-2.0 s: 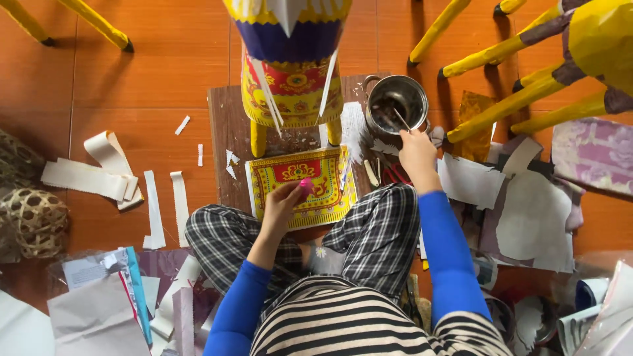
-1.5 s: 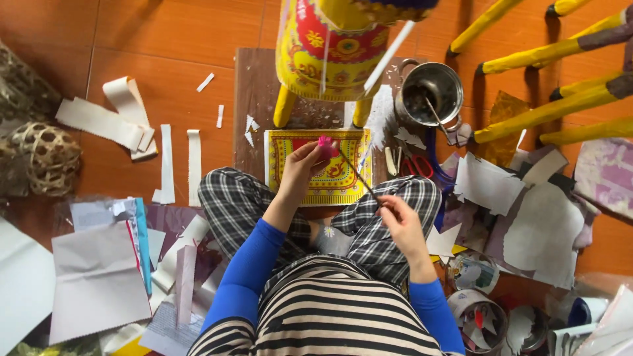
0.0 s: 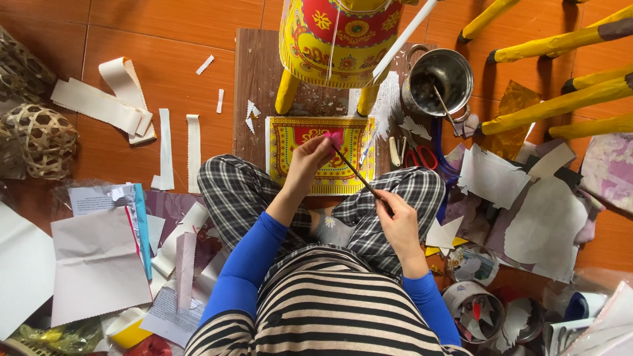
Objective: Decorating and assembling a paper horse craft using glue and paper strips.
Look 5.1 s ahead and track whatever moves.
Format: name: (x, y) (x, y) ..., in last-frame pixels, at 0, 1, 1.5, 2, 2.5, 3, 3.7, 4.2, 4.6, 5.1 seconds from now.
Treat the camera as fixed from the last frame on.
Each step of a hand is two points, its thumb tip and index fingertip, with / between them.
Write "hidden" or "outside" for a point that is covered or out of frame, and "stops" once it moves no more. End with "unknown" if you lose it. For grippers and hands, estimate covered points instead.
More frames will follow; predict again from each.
pink paper flower: (335, 139) (334, 135) (327, 130) (359, 141) (419, 161) hidden hidden hidden hidden hidden
wooden glue stick: (357, 174) (357, 174) (436, 97) hidden hidden hidden hidden hidden hidden hidden
left hand: (324, 140)/(332, 136) (321, 136)/(331, 133) (314, 121)/(328, 118) (342, 123)/(362, 126) (374, 138)/(397, 142) unknown
right hand: (377, 201)/(376, 190) (379, 201)/(375, 191) (448, 120)/(448, 114) (400, 139)/(414, 103) (407, 167)/(409, 168) unknown

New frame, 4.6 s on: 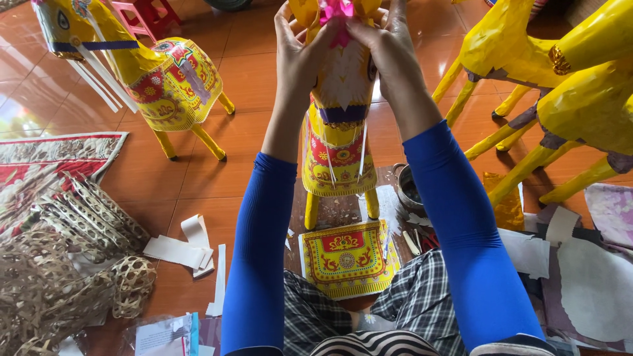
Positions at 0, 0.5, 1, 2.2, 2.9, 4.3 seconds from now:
pink paper flower: (339, 20) (334, 22) (334, 16) (346, 34) (346, 34) hidden
decorated yellow paper horse: (339, 136) (339, 136) (339, 136) (339, 136) (339, 136) (183, 60)
left hand: (330, 24)/outside (319, 41)/(286, 7) (326, 29)/outside (305, 50)/(328, 17) (304, 218)/(296, 201) (301, 240)/(295, 248)
right hand: (352, 26)/outside (363, 53)/(345, 26) (352, 55)/(344, 31) unknown

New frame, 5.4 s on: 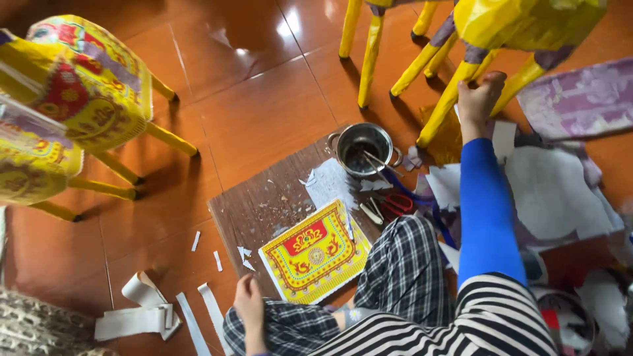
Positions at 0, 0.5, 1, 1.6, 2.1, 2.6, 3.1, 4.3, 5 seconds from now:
wooden glue stick: (374, 164) (374, 164) (374, 164) (374, 164) (374, 164) (374, 164) (374, 164) (384, 179) (156, 201)
plain yellow paper horse: (524, 25) (481, 29) (381, 87) (217, 180) (248, 166) (249, 163) (244, 162) (243, 151) (236, 148)
left hand: (252, 278)/(249, 272) (264, 297)/(263, 294) (249, 277)/(250, 276) (239, 280)/(238, 276) (264, 259)/(243, 247) (260, 258)/(251, 247) (261, 252)/(253, 243) (258, 260)/(245, 252) (260, 251)/(248, 245)
right hand: (460, 82)/(481, 75) (432, 75)/(449, 50) unknown

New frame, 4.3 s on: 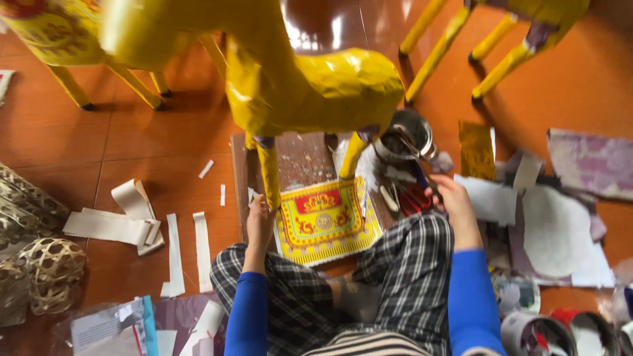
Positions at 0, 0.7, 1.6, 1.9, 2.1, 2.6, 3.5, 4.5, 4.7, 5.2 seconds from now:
wooden glue stick: (419, 163) (265, 74) (318, 166) (347, 156) (371, 155) (349, 164) (387, 150) (324, 186) (384, 182) (399, 153)
plain yellow paper horse: (302, 91) (298, 84) (300, 93) (297, 98) (295, 94) (298, 97) (297, 96) (300, 102) (292, 107) (289, 112)
left hand: (273, 206)/(262, 194) (277, 199)/(267, 188) (275, 201)/(266, 191) (276, 202)/(267, 192) (275, 202)/(267, 191) (277, 202)/(266, 191) (277, 201)/(268, 190) (277, 205)/(268, 195) (277, 209)/(267, 199) (273, 227)/(262, 223)
right hand: (437, 183)/(428, 177) (313, 137)/(306, 123) (326, 183)/(323, 175) (340, 185)/(333, 184) (364, 183)/(362, 181) (344, 179)/(350, 178) (377, 178)/(372, 172) (318, 193)/(313, 198) (387, 184)/(383, 187) (417, 162)/(414, 155)

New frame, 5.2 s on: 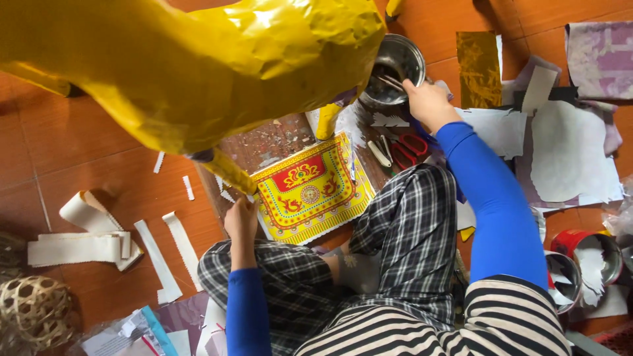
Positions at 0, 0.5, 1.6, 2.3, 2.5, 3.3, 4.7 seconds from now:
wooden glue stick: (394, 84) hidden (388, 167) (328, 221) (304, 183) (342, 191) (340, 109)
plain yellow paper horse: (237, 69) (128, 99) stops
thin white paper strips: (157, 260) (157, 260) (157, 260) (157, 260) (157, 260) (157, 260) (131, 265)
left hand: (261, 199)/(248, 197) (293, 223)/(271, 191) (304, 218)/(278, 188) (308, 227)/(282, 197) (308, 227)/(280, 196) (292, 215)/(279, 197) (129, 246)/(128, 243)
right hand: (416, 93)/(411, 83) (411, 81)/(409, 82) (398, 185)/(391, 173) (356, 243)/(345, 224) (327, 208)/(323, 190) (349, 207)/(345, 188) (311, 207)/(323, 212)

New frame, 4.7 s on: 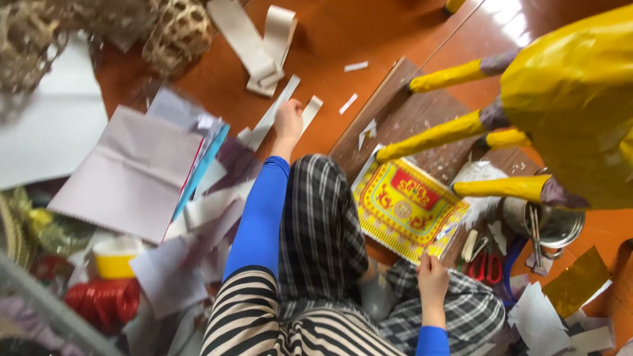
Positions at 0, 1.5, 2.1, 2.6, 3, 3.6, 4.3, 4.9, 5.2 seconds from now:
thin white paper strips: (272, 114) (451, 175) outside outside outside (596, 92) hidden hidden hidden
left hand: (297, 107)/(299, 105) (454, 156)/(463, 147) outside outside outside outside (318, 166)/(318, 163) (354, 194)/(349, 191) (353, 195)/(348, 192)
right hand: (423, 252)/(420, 263) (492, 166)/(506, 159) outside outside outside outside (457, 283)/(450, 281) (475, 345)/outside (476, 342)/outside

